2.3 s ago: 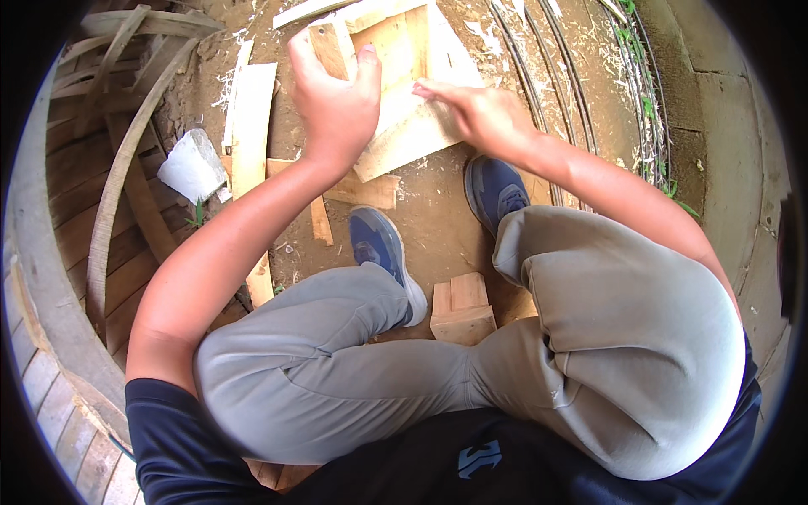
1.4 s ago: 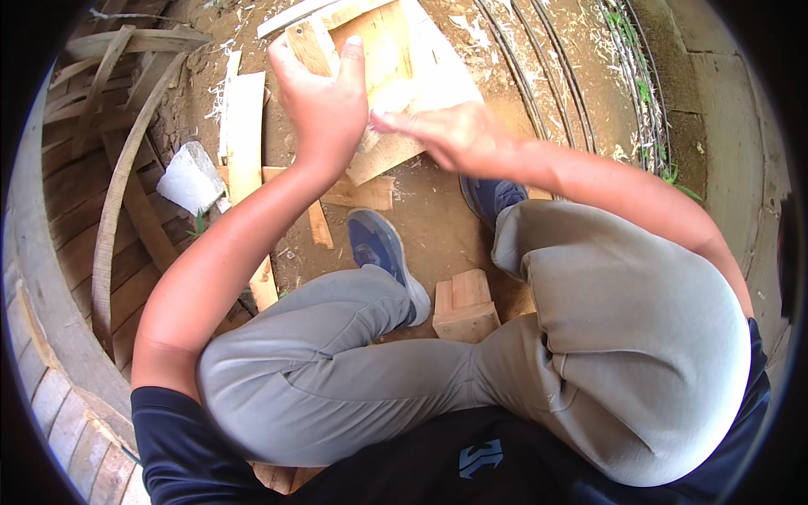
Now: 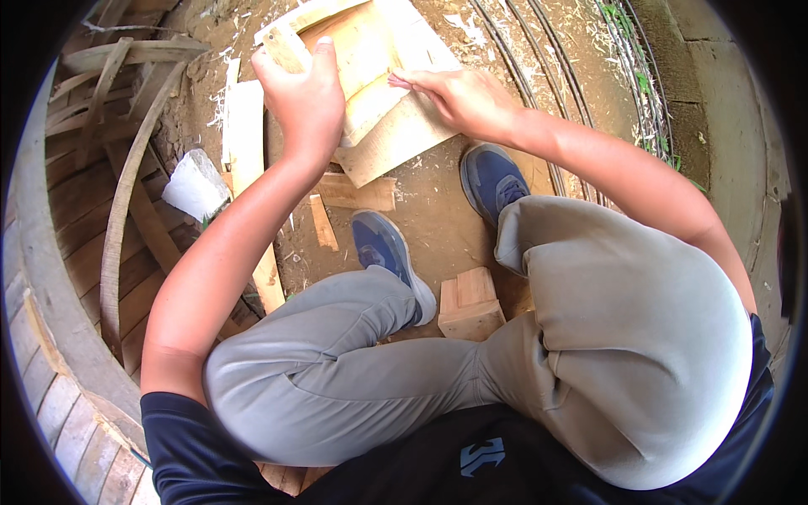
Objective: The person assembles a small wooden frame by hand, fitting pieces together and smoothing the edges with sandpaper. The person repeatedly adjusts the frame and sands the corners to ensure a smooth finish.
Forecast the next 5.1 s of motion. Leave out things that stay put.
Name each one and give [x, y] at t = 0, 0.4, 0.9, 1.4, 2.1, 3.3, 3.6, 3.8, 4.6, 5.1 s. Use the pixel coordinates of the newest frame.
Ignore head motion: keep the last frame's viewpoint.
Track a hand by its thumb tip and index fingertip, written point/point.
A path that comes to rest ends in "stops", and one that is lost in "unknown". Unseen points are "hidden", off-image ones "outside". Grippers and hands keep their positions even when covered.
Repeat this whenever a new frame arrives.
small square wooden tray frame: [347, 66] [338, 66] [337, 59] [327, 61] [331, 59] [327, 113] [339, 101] [343, 107] [368, 109] [370, 122]
small folded reddish sandpaper: [399, 82] [390, 87] [386, 95] [342, 108] [325, 118] [426, 50] [440, 37] [412, 52] [376, 33] [346, 58]
left hand: [328, 38]/[289, 42] [318, 42]/[281, 47] [309, 38]/[280, 44] [286, 46]/[269, 55] [290, 37]/[271, 47] [311, 66]/[295, 80] [299, 56]/[303, 76] [306, 71]/[306, 96] [350, 81]/[356, 100] [332, 82]/[333, 112]
right hand: [422, 89]/[391, 75] [428, 101]/[387, 84] [414, 104]/[382, 94] [388, 121]/[345, 113] [376, 125]/[323, 117] [447, 59]/[418, 44] [456, 49]/[429, 28] [440, 62]/[403, 40] [413, 52]/[372, 27] [402, 60]/[344, 49]

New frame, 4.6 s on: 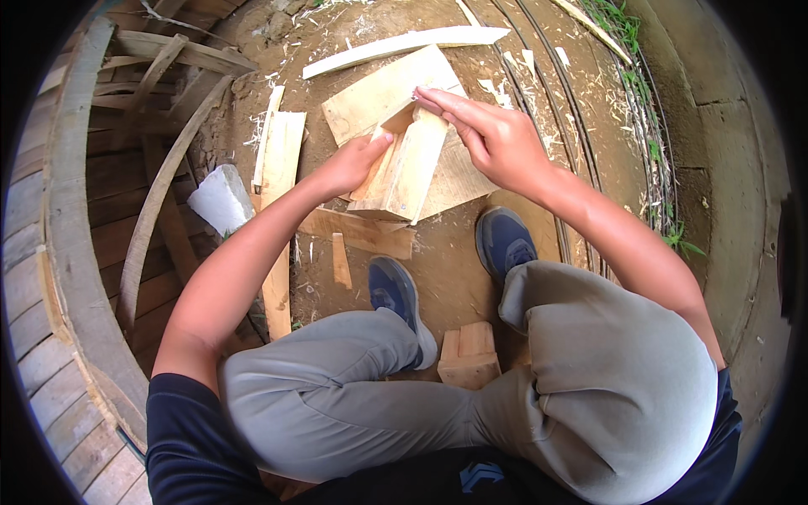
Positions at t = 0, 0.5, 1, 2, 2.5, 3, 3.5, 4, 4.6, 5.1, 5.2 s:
small square wooden tray frame: [401, 162] [404, 177] [413, 158] [428, 139] [437, 126] [430, 133] [452, 152] [462, 157] [452, 156] [452, 160] [457, 169]
small folded reddish sandpaper: [423, 98] [393, 117] [416, 90] [417, 101] [400, 143] [449, 80] [412, 196] [458, 139] [452, 125] [433, 191] [459, 154]
left hand: [390, 133]/[391, 151] [377, 135]/[371, 161] [430, 167]/[433, 144] [435, 173]/[410, 149] [435, 172]/[417, 154] [440, 191]/[420, 131] [435, 215]/[446, 178] [445, 213]/[460, 152] [442, 203]/[439, 172] [445, 225]/[453, 187] [449, 226]/[462, 181]
right hand: [452, 120]/[420, 92] [441, 126]/[393, 109] [460, 110]/[419, 89] [457, 111]/[426, 88] [459, 153]/[417, 133] [487, 102]/[460, 79] [468, 191]/[414, 186] [509, 157]/[460, 139] [488, 133]/[451, 121] [493, 185]/[445, 182] [502, 156]/[457, 148]

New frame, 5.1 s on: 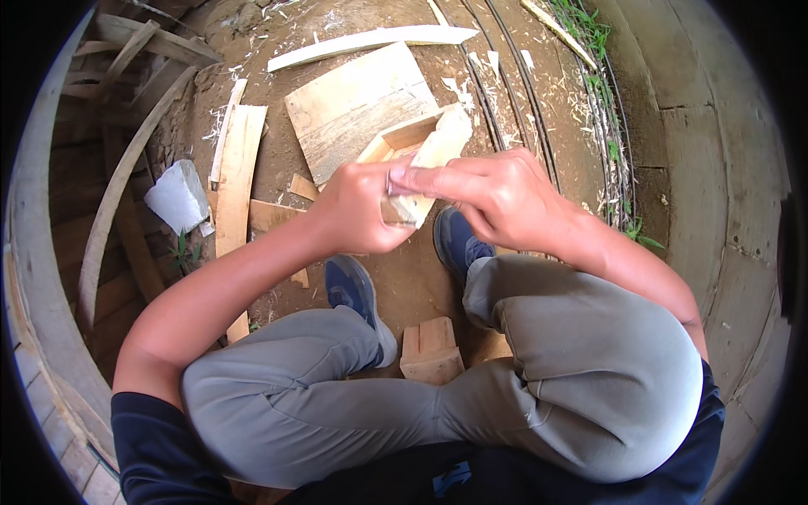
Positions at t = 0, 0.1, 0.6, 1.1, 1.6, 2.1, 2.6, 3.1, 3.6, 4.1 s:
small square wooden tray frame: [417, 154] [421, 162] [421, 155] [408, 157] [403, 151] [408, 133] [414, 122] [402, 133] [392, 147] [402, 141]
small folded reddish sandpaper: [398, 183] [426, 147] [385, 203] [426, 108] [433, 99] [381, 138] [379, 119] [414, 103] [432, 109] [426, 107]
left hand: [407, 219]/[417, 180] [412, 220]/[426, 175] [406, 216]/[411, 187] [396, 206]/[400, 177] [384, 200]/[388, 170] [391, 184]/[389, 165] [400, 170]/[402, 143] [386, 165]/[389, 129] [378, 180]/[385, 126] [385, 178]/[387, 137]
right hand: [458, 178]/[410, 174] [467, 151]/[424, 141] [451, 193]/[397, 193] [465, 124]/[425, 108] [466, 120]/[431, 96] [450, 145]/[399, 128] [445, 141]/[393, 123] [452, 116]/[414, 100] [448, 120]/[425, 103] [474, 130]/[437, 104]

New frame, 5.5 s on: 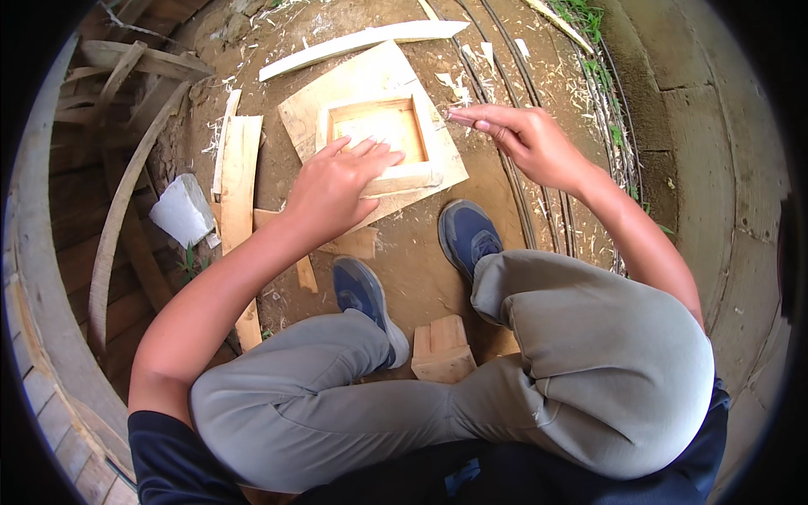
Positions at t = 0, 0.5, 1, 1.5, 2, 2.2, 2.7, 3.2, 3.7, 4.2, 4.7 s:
small folded reddish sandpaper: [460, 119] [429, 142] [417, 144] [406, 140] [422, 142] [404, 141] [430, 142] [467, 121] [434, 129] [437, 119] [435, 121]
left hand: [373, 194]/[398, 154] [379, 200]/[385, 156] [374, 172]/[364, 100] [376, 171]/[364, 100] unknown
right hand: [481, 125]/[454, 113] [455, 148]/[425, 138] [437, 144]/[409, 141] [428, 139]/[406, 138] [432, 141]/[410, 140] [422, 140]/[403, 139] [436, 140]/[419, 140] [475, 125]/[458, 118] [442, 134]/[433, 115] [441, 130]/[437, 112] [437, 131]/[433, 118]

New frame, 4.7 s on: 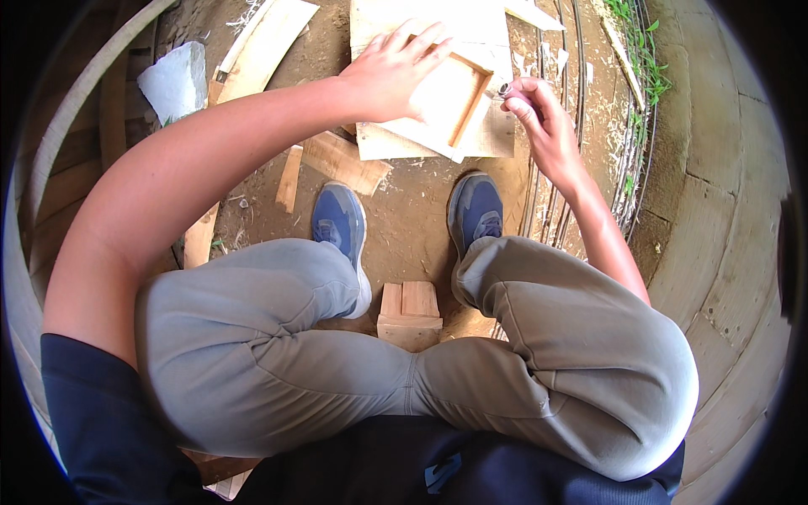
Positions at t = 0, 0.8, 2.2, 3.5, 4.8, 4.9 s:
small folded reddish sandpaper: [509, 92] [489, 93] [472, 86] [480, 102] [484, 111] [487, 115]
left hand: [418, 107]/[450, 36] [421, 108]/[451, 38] [426, 118]/[442, 46] [425, 124]/[448, 52] [415, 112]/[460, 48] unknown
right hand: [508, 102]/[506, 88] [491, 97]/[492, 88] [488, 97]/[482, 87] [489, 113]/[490, 107] [489, 115]/[490, 109] [496, 124]/[498, 119]

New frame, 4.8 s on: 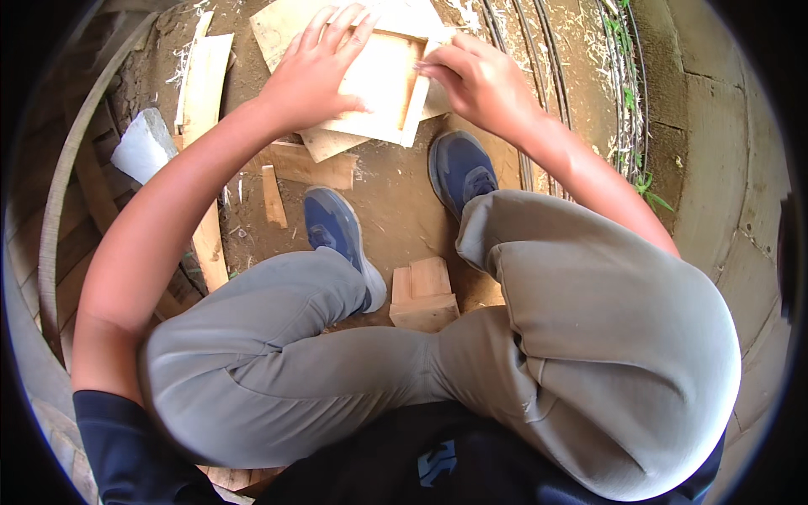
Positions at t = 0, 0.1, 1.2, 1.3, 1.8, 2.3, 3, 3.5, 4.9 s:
small folded reddish sandpaper: [420, 67] [425, 70] [468, 73] [484, 58] [425, 62] [421, 58] [410, 52] [413, 61] [424, 61]
right hand: [428, 69]/[427, 62] [438, 77]/[439, 70] [478, 72]/[478, 67] [491, 64]/[493, 60] [436, 68]/[438, 60] [432, 63]/[433, 57] [420, 57]/[418, 44] [422, 68]/[428, 59] [434, 66]/[430, 59]

